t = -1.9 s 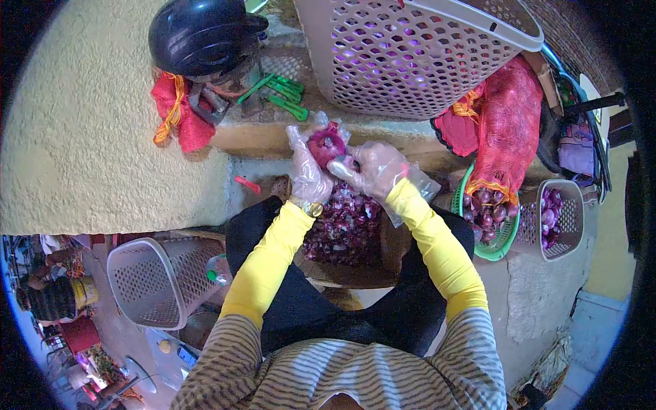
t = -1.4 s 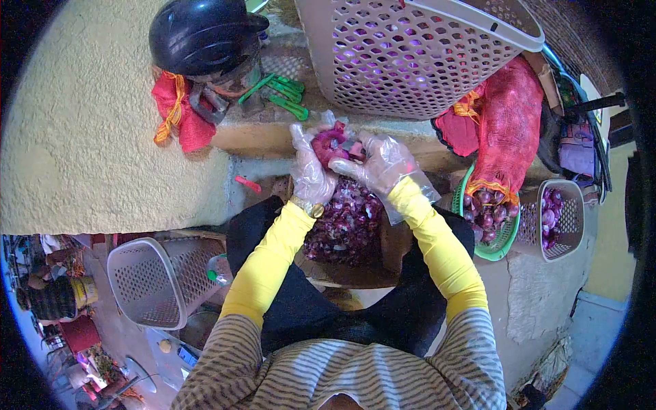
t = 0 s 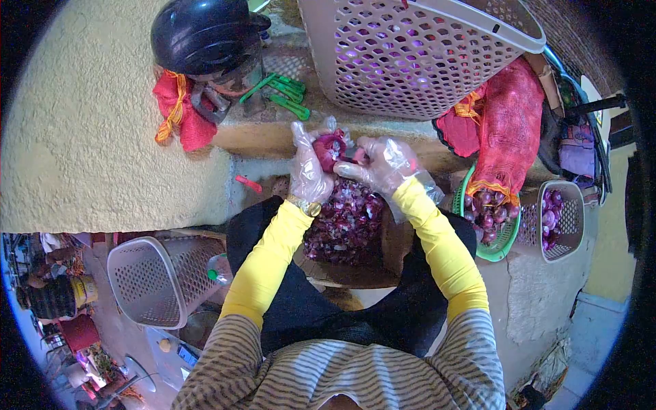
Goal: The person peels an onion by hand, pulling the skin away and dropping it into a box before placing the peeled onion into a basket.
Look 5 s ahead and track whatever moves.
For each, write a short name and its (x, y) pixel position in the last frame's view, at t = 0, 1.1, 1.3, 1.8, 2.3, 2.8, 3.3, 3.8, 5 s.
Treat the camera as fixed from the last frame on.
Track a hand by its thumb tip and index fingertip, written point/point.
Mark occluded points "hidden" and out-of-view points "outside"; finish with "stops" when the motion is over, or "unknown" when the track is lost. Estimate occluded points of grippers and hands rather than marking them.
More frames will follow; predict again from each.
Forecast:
small knife with pink handle: (358, 155) (356, 164) (357, 169) (355, 151) (357, 158) (361, 158) (353, 173) (368, 148) (362, 150)
left hand: (293, 124)/(327, 130) (295, 127)/(329, 130) (287, 124)/(324, 125) (293, 127)/(326, 130) (293, 127)/(327, 129) (301, 124)/(338, 130) (294, 122)/(328, 130) (284, 128)/(327, 125) (315, 136)/(324, 133)
right hand: (337, 171)/(359, 160) (336, 174)/(355, 171) (334, 178)/(353, 172) (336, 162)/(360, 153) (336, 161)/(353, 164) (339, 158)/(355, 167) (332, 183)/(352, 175) (343, 163)/(367, 158) (354, 151)/(363, 151)

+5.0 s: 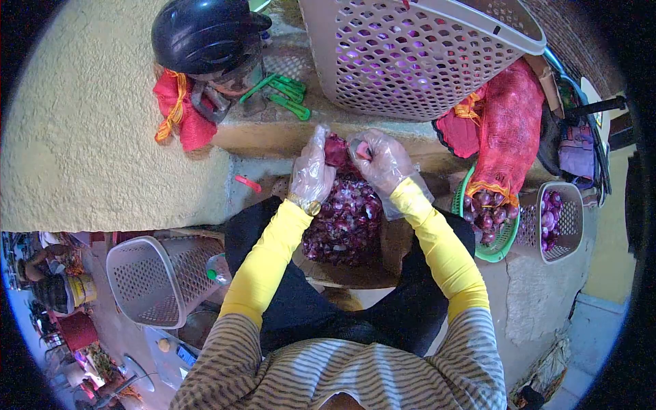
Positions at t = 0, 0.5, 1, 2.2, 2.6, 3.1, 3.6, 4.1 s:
red onion: (336, 152) (342, 153) (327, 144) (333, 142) (330, 140) (323, 139) (329, 145) (329, 148)
small knife with pink handle: (363, 151) (369, 139) (360, 138) (355, 147) (354, 148) (353, 150) (360, 148) (359, 150)
left hand: (315, 137)/(324, 134) (325, 137)/(335, 135) (320, 137)/(312, 117) (320, 125)/(322, 120) (316, 124)/(317, 119) (301, 121)/(313, 116) (292, 117)/(334, 122) (296, 117)/(339, 126)
right hand: (355, 151)/(364, 151) (354, 141)/(365, 146) (345, 151)/(356, 146) (335, 167)/(356, 147) (333, 166)/(356, 154) (331, 165)/(354, 158) (337, 164)/(361, 153) (338, 156)/(358, 158)

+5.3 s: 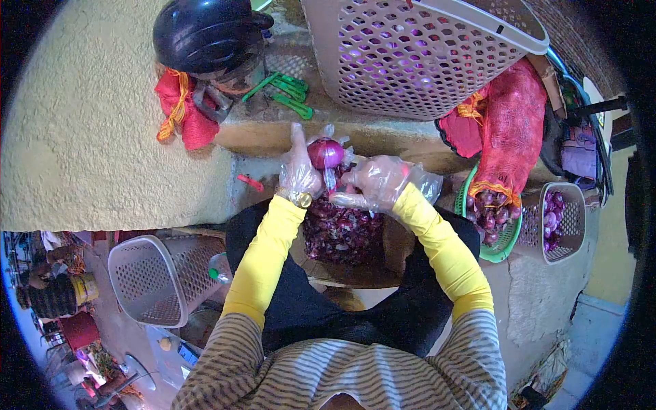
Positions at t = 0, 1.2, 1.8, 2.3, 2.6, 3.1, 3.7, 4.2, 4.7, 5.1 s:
red onion: (326, 154) (334, 149) (337, 150) (336, 150) (338, 152) (336, 151) (341, 153) (339, 153) stops
small knife with pink handle: (350, 188) (366, 158) (359, 152) (364, 159) (362, 165) (365, 158) (365, 159) (364, 169) (357, 188) (359, 189)
left hand: (291, 125)/(332, 127) (314, 130)/(328, 116) (317, 124)/(337, 127) (316, 124)/(336, 127) (315, 125)/(338, 128) (310, 126)/(334, 124) (333, 140)/(332, 122) (327, 129)/(344, 129) (330, 132)/(344, 133) (318, 125)/(341, 136)
right hand: (334, 202)/(353, 192) (345, 179)/(372, 165) (338, 166)/(360, 156) (341, 162)/(359, 168) (340, 172)/(360, 170) (343, 173)/(367, 165) (345, 161)/(363, 160) (344, 177)/(362, 171) (341, 197)/(360, 190) (344, 204)/(365, 191)

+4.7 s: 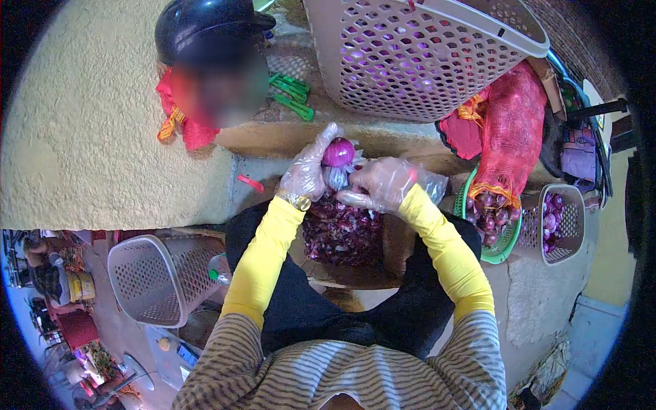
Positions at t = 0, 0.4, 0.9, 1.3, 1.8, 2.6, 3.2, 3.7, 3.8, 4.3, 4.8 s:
red onion: (338, 153) (335, 155) (343, 155) (343, 154) (343, 141) (327, 147) (331, 157) (330, 169) (331, 170) (327, 167) (324, 165)
small knife with pink handle: (358, 189) (360, 190) (375, 161) (374, 157) (379, 148) (369, 171) (372, 184) (359, 184) (356, 184) (343, 187) (338, 185)
left hand: (331, 133)/(345, 134) (320, 126)/(342, 137) (316, 117)/(351, 129) (313, 120)/(345, 130) (322, 121)/(342, 115) (301, 121)/(326, 115) (312, 134)/(327, 126) (303, 151)/(325, 140) (303, 150)/(326, 142) (294, 154)/(320, 145) (298, 155)/(316, 144)
right hand: (342, 198)/(360, 191) (345, 204)/(365, 192) (355, 176)/(373, 160) (347, 177)/(362, 147) (358, 154)/(370, 142) (351, 189)/(378, 185) (372, 189)/(368, 188) (370, 191)/(357, 170) (363, 192)/(353, 164) (348, 190)/(349, 151) (342, 190)/(343, 155)

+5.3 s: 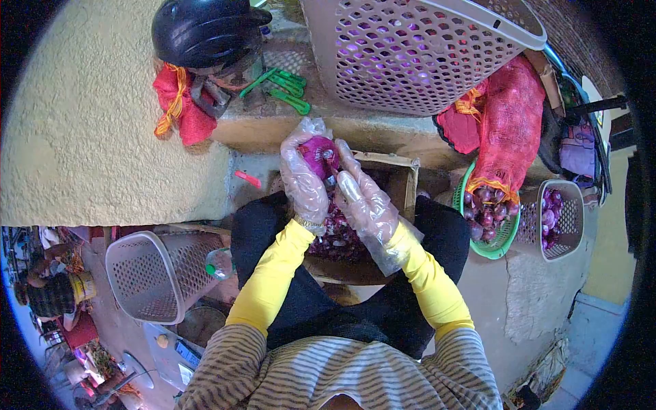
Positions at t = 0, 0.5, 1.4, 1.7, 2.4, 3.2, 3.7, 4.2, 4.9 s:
red onion: (319, 157) (318, 158) (317, 159) (314, 159) (325, 162) (335, 174) (337, 176) (332, 174) (332, 173)
small knife with pink handle: (334, 175) (333, 175) (331, 178) (330, 179) (338, 176) (359, 181) (361, 183) (384, 164) (362, 181)
left hand: (300, 146)/(309, 137) (302, 146)/(308, 137) (294, 147)/(306, 139) (284, 149)/(305, 139) (289, 138)/(328, 136) (316, 136)/(346, 153) (317, 136)/(349, 161) (308, 134)/(341, 152) (307, 133)/(340, 153)
right hand: (339, 179)/(336, 146) (338, 179)/(335, 150) (335, 180)/(334, 150) (338, 181)/(336, 149) (346, 190)/(347, 154) (340, 194)/(359, 177) (339, 187)/(355, 197) (361, 158)/(360, 179) (343, 194)/(365, 185)

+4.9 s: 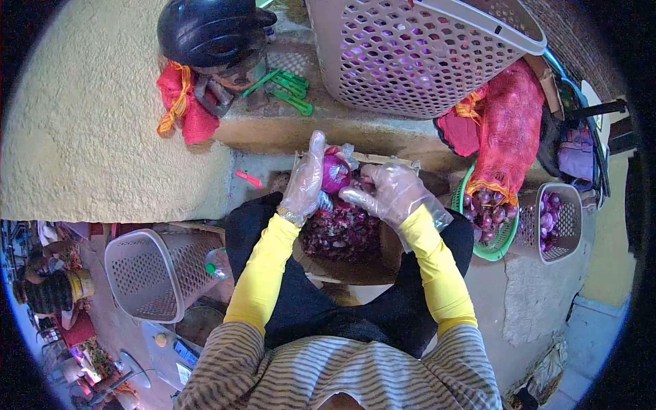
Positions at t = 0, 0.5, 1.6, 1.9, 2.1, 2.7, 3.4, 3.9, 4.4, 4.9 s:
small knife with pink handle: (365, 181) (352, 178) (349, 177) (350, 178) (349, 178) (349, 179) (348, 179) (349, 179) (354, 179) (360, 178)
left hand: (311, 134)/(343, 154) (310, 133)/(342, 146) (323, 138)/(343, 148) (323, 137)/(344, 150) (325, 137)/(345, 151) (323, 136)/(343, 149) (330, 141)/(339, 154) (327, 139)/(339, 156) (320, 135)/(345, 154) (320, 136)/(350, 152)
right hand: (346, 194)/(367, 186) (353, 186)/(350, 154) (351, 189)/(350, 156) (350, 190)/(349, 160) (350, 190)/(349, 159) (352, 188)/(348, 159) (350, 190)/(349, 160) (351, 189)/(348, 161) (356, 180)/(361, 179) (344, 191)/(361, 186)

